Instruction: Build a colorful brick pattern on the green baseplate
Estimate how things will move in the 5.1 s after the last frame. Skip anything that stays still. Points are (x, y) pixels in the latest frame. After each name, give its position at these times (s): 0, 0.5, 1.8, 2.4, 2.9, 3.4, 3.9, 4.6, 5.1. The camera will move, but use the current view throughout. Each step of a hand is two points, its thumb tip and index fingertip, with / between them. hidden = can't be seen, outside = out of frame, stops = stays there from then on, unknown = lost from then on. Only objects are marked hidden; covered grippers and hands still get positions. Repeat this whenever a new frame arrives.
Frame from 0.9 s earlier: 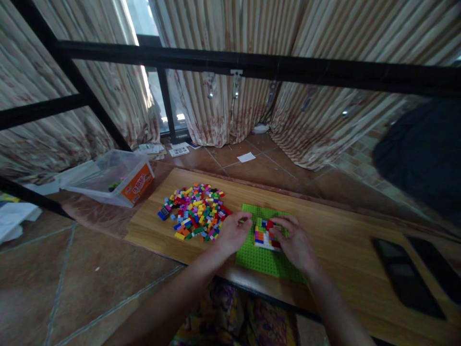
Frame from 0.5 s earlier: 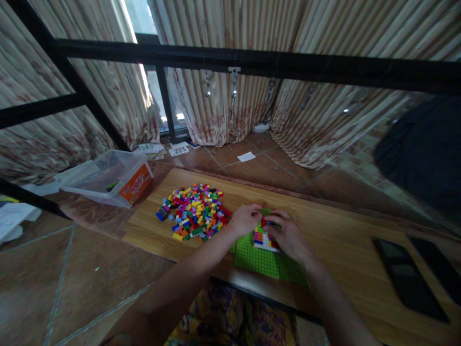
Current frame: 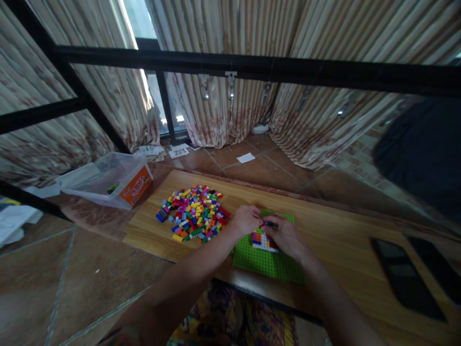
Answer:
lime green brick: (233, 250) (233, 250) (269, 221) (269, 220) (270, 228) stops
left hand: (260, 223)/(261, 216) (247, 209)/(250, 205) unknown
right hand: (263, 227)/(259, 224) (249, 245)/(243, 237) (268, 227)/(266, 208) (267, 229)/(266, 211) (269, 249)/(274, 227) (276, 252)/(282, 232) (220, 244)/(217, 233) (277, 229)/(279, 223) (279, 228)/(278, 223)

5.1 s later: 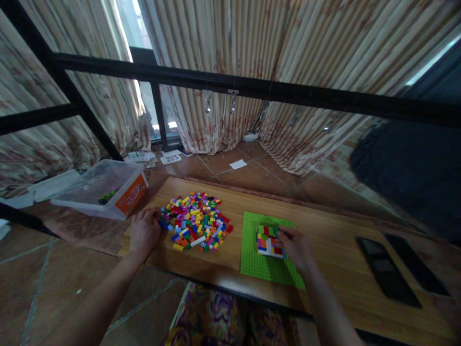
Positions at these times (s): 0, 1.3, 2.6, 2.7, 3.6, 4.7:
right hand: (277, 231)/(275, 227) (278, 228)/(273, 229) (224, 242)/(217, 242) (216, 245)/(209, 244) (233, 240)/(228, 237) (187, 239)/(182, 236)

